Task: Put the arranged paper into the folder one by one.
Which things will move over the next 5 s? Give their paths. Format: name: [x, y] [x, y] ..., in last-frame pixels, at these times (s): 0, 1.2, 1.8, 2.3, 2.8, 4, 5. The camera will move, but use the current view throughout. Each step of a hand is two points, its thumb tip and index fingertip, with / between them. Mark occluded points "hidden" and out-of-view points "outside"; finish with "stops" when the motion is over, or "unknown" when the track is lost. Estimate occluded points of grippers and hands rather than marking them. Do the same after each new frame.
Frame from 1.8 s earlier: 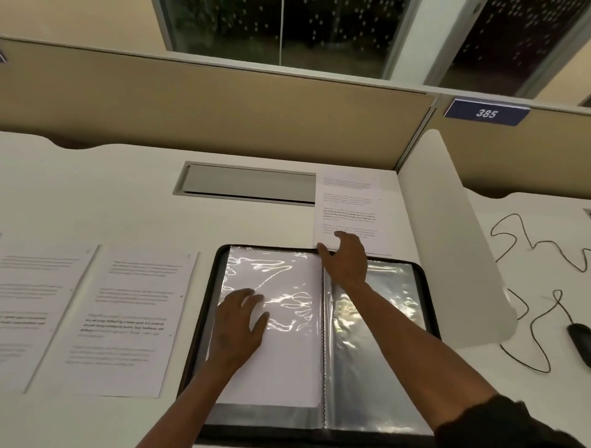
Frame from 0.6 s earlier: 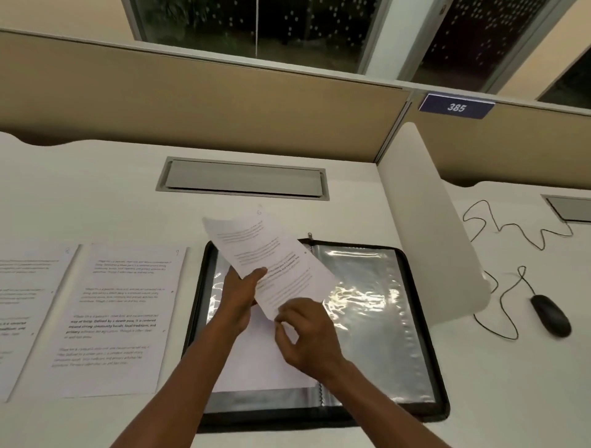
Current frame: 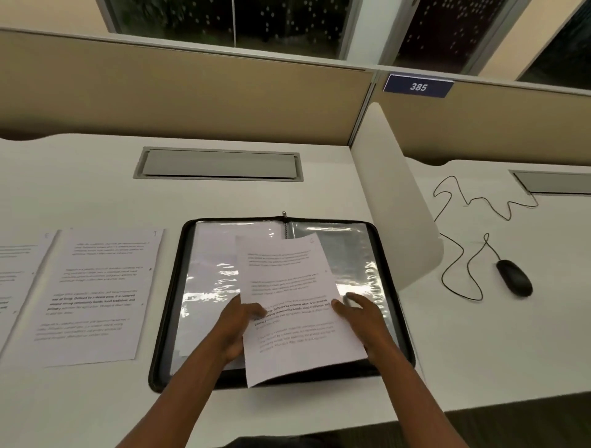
printed paper sheet: [294, 307] [403, 431] outside outside outside outside outside
clear plastic folder sleeve: [346, 268] [346, 268] [351, 292] stops
left hand: [266, 316]/[271, 295] [312, 343]/[327, 357] [352, 346]/[346, 348] [359, 343]/[345, 350] [354, 353]/[343, 349] [370, 411]/[347, 367] [346, 390]/[335, 360]
right hand: [335, 303]/[343, 296] [441, 420]/[419, 393] [429, 431]/[416, 415] [424, 425]/[411, 435] [430, 410]/[417, 428] [425, 403]/[416, 410] [358, 396]/[350, 361]

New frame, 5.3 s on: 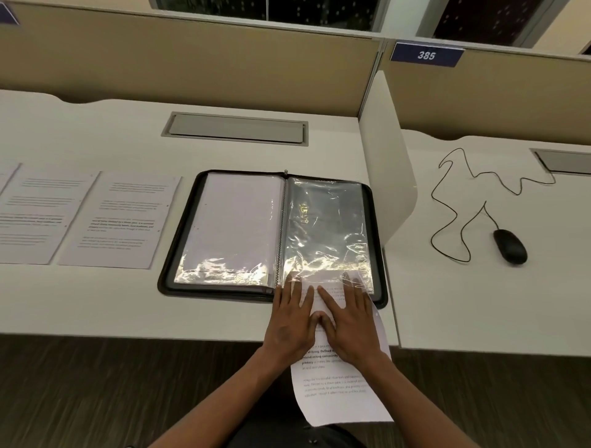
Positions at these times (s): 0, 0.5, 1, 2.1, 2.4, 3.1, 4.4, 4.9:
printed paper sheet: [334, 349] [334, 348] [332, 340] [327, 328] [323, 321] [320, 293] [324, 268] [327, 253]
left hand: [316, 311]/[309, 286] [323, 315]/[315, 280] [321, 308]/[313, 278] [328, 314]/[322, 284] [326, 315]/[321, 284] [323, 313]/[323, 291] [314, 296]/[314, 271] [313, 286]/[314, 276]
right hand: [320, 312]/[324, 284] [317, 309]/[326, 278] [294, 307]/[292, 274] [318, 289]/[330, 262] [318, 286]/[328, 264] [322, 290]/[329, 265] [317, 305]/[328, 281] [326, 297]/[330, 272]

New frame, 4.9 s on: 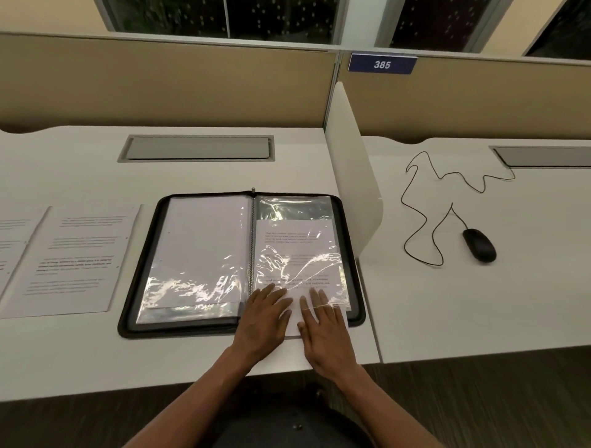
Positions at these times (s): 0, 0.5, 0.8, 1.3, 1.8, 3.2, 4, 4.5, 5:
printed paper sheet: [299, 273] [299, 257] [298, 249] [299, 246] [292, 241] [249, 249] stops
clear plastic folder sleeve: [299, 251] [299, 252] [298, 251] [298, 253] [290, 243] [245, 250] stops
left hand: [287, 311]/[289, 299] [290, 306]/[291, 307] [289, 306]/[292, 303] [289, 300]/[291, 299] [304, 305]/[285, 271] [97, 282]/[90, 264] outside outside outside
right hand: [302, 321]/[304, 293] [304, 311]/[305, 287] [304, 306]/[305, 283] [338, 289]/[346, 284] [302, 270]/[314, 243] [119, 262]/[137, 235] outside outside outside

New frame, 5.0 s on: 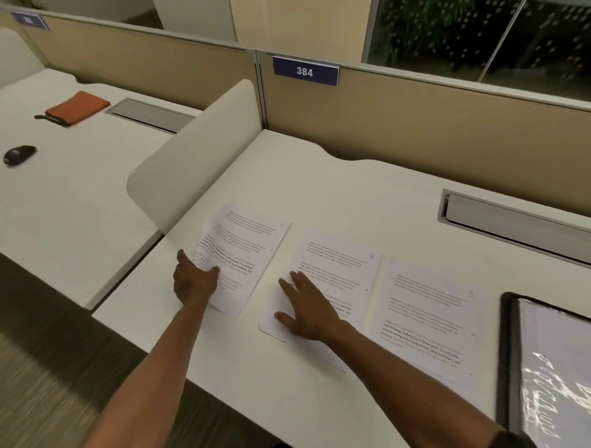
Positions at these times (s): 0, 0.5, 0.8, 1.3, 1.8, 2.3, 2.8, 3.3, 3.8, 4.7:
printed paper sheet: [235, 256] [309, 249] [411, 299] [573, 414] outside outside outside outside outside outside
left hand: [219, 268]/[181, 254] [303, 265]/[274, 250] [405, 319]/[372, 286] [574, 420]/[535, 384] outside outside outside outside outside outside
right hand: [277, 310]/[283, 275] [368, 266]/[351, 272] [449, 325]/[452, 309] outside outside outside outside outside outside outside

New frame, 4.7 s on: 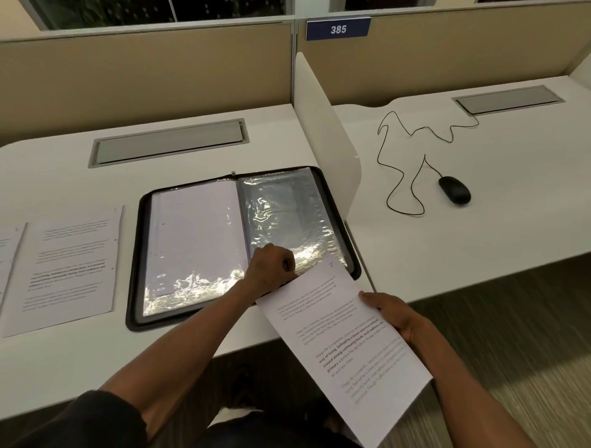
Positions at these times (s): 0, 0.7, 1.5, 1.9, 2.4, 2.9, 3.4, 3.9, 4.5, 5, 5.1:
printed paper sheet: [344, 344] [340, 359] [346, 347] [354, 352] [350, 339] [338, 349] [328, 358] [329, 349] [327, 343] [324, 344] [323, 343]
left hand: [296, 274]/[290, 272] [301, 275]/[293, 274] [299, 266]/[297, 262] [305, 271]/[313, 270] [315, 264]/[309, 272] [317, 271]/[308, 272] [320, 277]/[312, 273] [328, 285]/[316, 264] [326, 293]/[317, 260] [313, 296]/[293, 266] [308, 306]/[280, 273]
right hand: [360, 297]/[351, 308] [349, 312]/[340, 322] [351, 302]/[343, 312] [355, 303]/[348, 315] [357, 302]/[350, 314] [352, 304]/[342, 314] [351, 302]/[341, 313] [353, 297]/[344, 308] [356, 297]/[365, 283] [322, 299]/[322, 273] [321, 300]/[322, 271]

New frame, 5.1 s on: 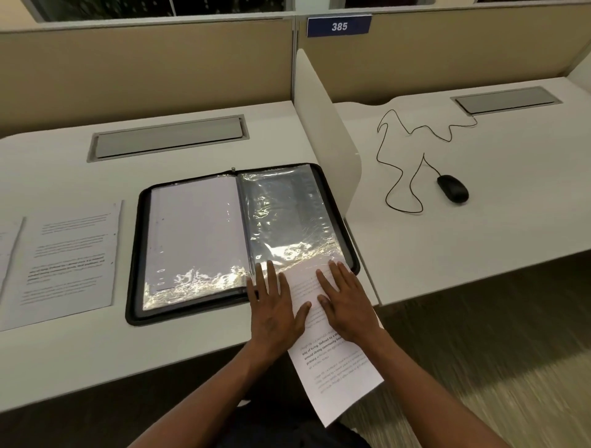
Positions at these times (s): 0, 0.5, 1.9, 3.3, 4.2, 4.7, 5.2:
printed paper sheet: [321, 337] [311, 320] [302, 314] [298, 301] [293, 260] [294, 244] [292, 227]
left hand: [307, 301]/[280, 269] [296, 299]/[273, 271] [293, 290]/[254, 263] [281, 301]/[267, 278] [276, 271]/[276, 271] [278, 270]/[280, 266] [279, 267]/[281, 265]
right hand: [320, 295]/[322, 267] [318, 293]/[322, 264] [307, 293]/[312, 265] [288, 289]/[296, 267] [287, 276]/[293, 250] [289, 277]/[293, 253] [286, 262]/[289, 239]

